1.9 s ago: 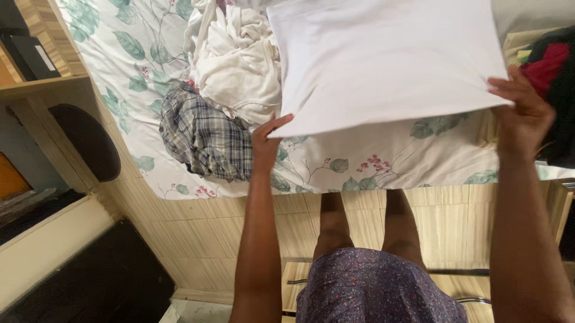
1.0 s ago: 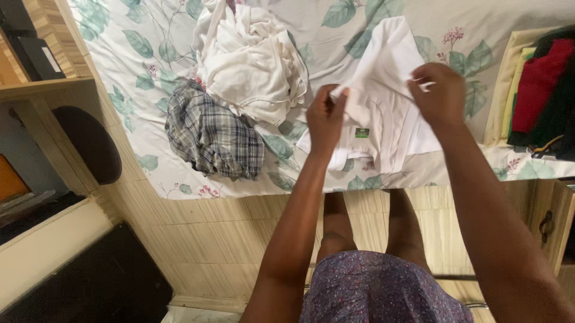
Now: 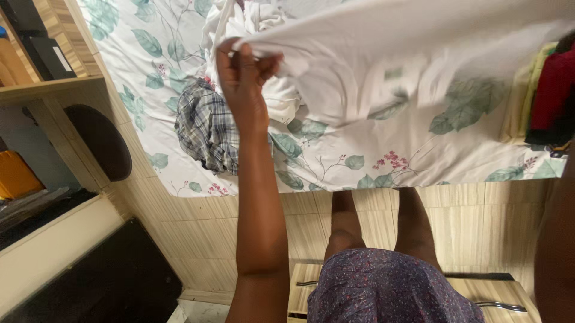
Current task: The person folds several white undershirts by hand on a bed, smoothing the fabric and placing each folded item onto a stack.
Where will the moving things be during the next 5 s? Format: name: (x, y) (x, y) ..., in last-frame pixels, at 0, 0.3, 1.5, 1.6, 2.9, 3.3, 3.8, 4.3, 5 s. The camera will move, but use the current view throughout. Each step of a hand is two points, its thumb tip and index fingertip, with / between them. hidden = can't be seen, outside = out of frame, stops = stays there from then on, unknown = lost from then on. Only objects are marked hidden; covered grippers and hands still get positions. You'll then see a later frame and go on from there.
white undershirt with green label: (395, 54) (396, 41) (363, 67) (361, 67) (370, 61) (373, 65) (379, 69) (396, 73) (391, 90)
left hand: (249, 49)/(250, 42) (236, 101)/(232, 96) (444, 75)/(424, 61) (429, 61)/(414, 49) (338, 121)/(326, 106) (331, 126)/(324, 121) (341, 58)/(334, 53) (387, 54)/(376, 25) (361, 152)/(358, 147)
right hand: (558, 55)/(569, 40) (552, 78)/(556, 68) (411, 117)/(407, 110) (405, 118)/(398, 106) (365, 120)/(376, 92) (328, 140)/(330, 103) (341, 124)/(348, 104) (377, 126)/(382, 116) (415, 148)/(420, 141)

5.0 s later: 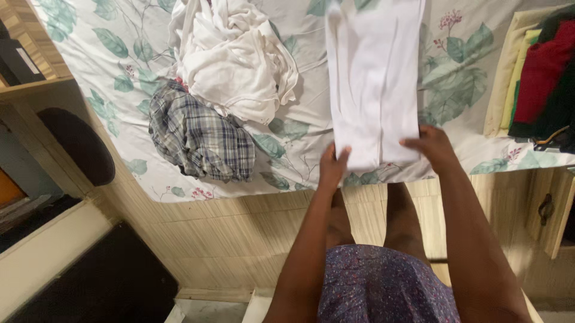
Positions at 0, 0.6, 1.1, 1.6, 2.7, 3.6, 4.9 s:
white undershirt with green label: (376, 85) (371, 101) (368, 99) (373, 95) (373, 104) (373, 103) (378, 98)
left hand: (348, 149)/(345, 144) (351, 69)/(327, 61) (316, 52)/(312, 50) (354, 152)/(347, 150) (339, 158)/(355, 143) (340, 110)/(339, 100) (357, 90)/(315, 73)
right hand: (402, 144)/(407, 135) (372, 66)/(380, 67) (369, 41)/(375, 37) (370, 146)/(388, 123) (420, 139)/(399, 128) (399, 98)/(401, 96) (397, 81)/(430, 48)

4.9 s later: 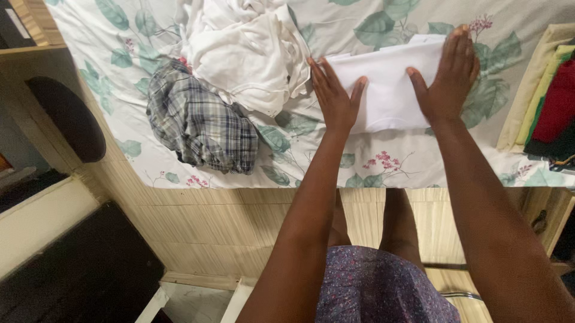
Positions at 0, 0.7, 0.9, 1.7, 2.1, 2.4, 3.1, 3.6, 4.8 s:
white undershirt with green label: (388, 90) (441, 27) (433, 21) (432, 29) (432, 29) (448, 31) (482, 81) (478, 89) (478, 89)
off-white undershirt: (247, 58) (247, 58) (247, 58) (247, 58) (247, 58) (247, 58) (247, 58) (247, 58) (196, 80)
left hand: (366, 79)/(321, 58) (375, 65)/(389, 55) (369, 91)/(395, 69) (301, 148)/(294, 132) (291, 153)/(287, 138) (320, 151)/(317, 135) (395, 151)/(390, 134) (278, 125)/(285, 126) (229, 159)/(230, 159)
right hand: (410, 71)/(451, 35) (502, 40)/(498, 44) (466, 66)/(457, 64) (281, 91)/(295, 60) (417, 52)/(408, 57) (475, 73)/(459, 71) (501, 82)/(533, 52) (378, 127)/(382, 105) (220, 110)/(233, 102)

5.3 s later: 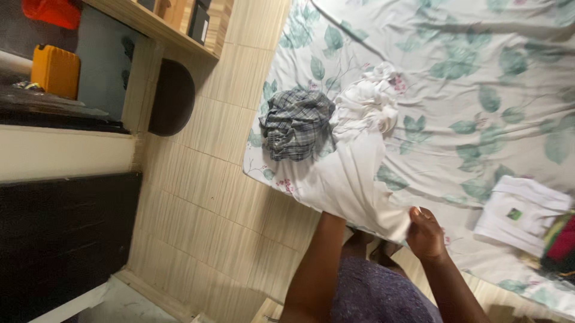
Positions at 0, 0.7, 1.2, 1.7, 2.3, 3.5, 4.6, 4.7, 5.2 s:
off-white undershirt: (355, 184) (476, 251) (521, 285) outside outside outside (392, 294) (405, 295) outside
left hand: (343, 158)/(351, 151) (458, 260)/(463, 249) (412, 244)/(421, 247) (359, 234)/(370, 222) outside outside (352, 268)/(369, 270) (344, 273)/(361, 269) outside/(385, 284)
right hand: (406, 209)/(397, 214) (486, 249)/(488, 229) outside outside (408, 308)/(397, 301) (395, 269)/(390, 259) (463, 282)/(462, 265) (503, 292)/(509, 278) outside

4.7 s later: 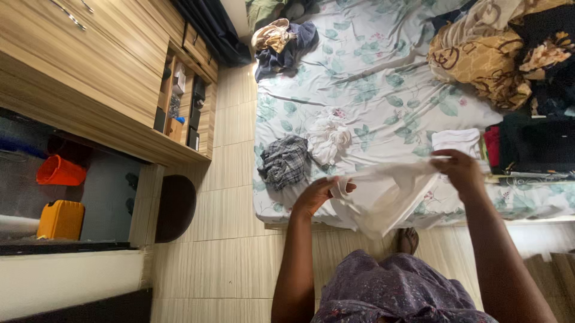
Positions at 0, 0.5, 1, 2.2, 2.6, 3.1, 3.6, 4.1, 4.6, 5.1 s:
off-white undershirt: (386, 193) (394, 159) (379, 172) (395, 164) (387, 177) (402, 171) (403, 143) (411, 143) (403, 162) (409, 155)
left hand: (337, 179)/(349, 182) (345, 161)/(352, 150) (337, 168)/(338, 139) (372, 157)/(372, 140) (397, 147)/(392, 149) (389, 132)/(391, 136) (349, 119)/(342, 126) (384, 121)/(389, 122) (379, 154)/(389, 151) (392, 165)/(375, 130)
right hand: (436, 164)/(435, 157) (442, 138)/(447, 104) (442, 147)/(444, 113) (434, 148)/(429, 129) (411, 140)/(415, 136) (407, 150)/(411, 151) (472, 105)/(471, 104) (442, 129)/(436, 124) (399, 156)/(395, 151) (386, 160)/(384, 150)

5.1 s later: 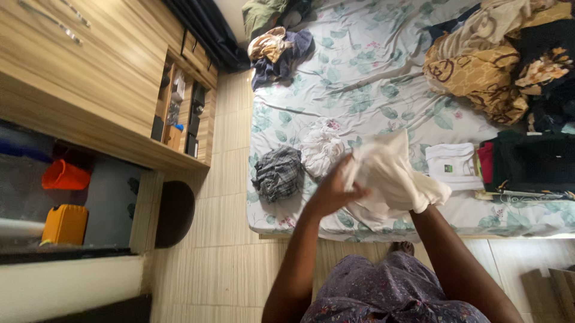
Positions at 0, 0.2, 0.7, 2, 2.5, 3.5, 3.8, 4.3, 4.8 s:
off-white undershirt: (391, 175) (385, 176) (369, 203) (386, 160) (364, 178) (381, 167) (372, 165) (370, 169) (378, 157)
left hand: (368, 191)/(355, 151) (393, 212)/(371, 168) (336, 163)/(347, 167) (385, 166)/(390, 150) (362, 209)/(360, 171) (370, 155)/(369, 155) (342, 148)/(353, 154) (309, 156)/(311, 167) (314, 145)/(332, 137)
right hand: (371, 176)/(369, 166) (365, 175)/(365, 164) (367, 205)/(367, 193) (387, 167)/(385, 168) (364, 173)/(361, 177) (419, 183)/(411, 182) (441, 172)/(433, 170) (437, 155)/(430, 159) (436, 147)/(438, 148)

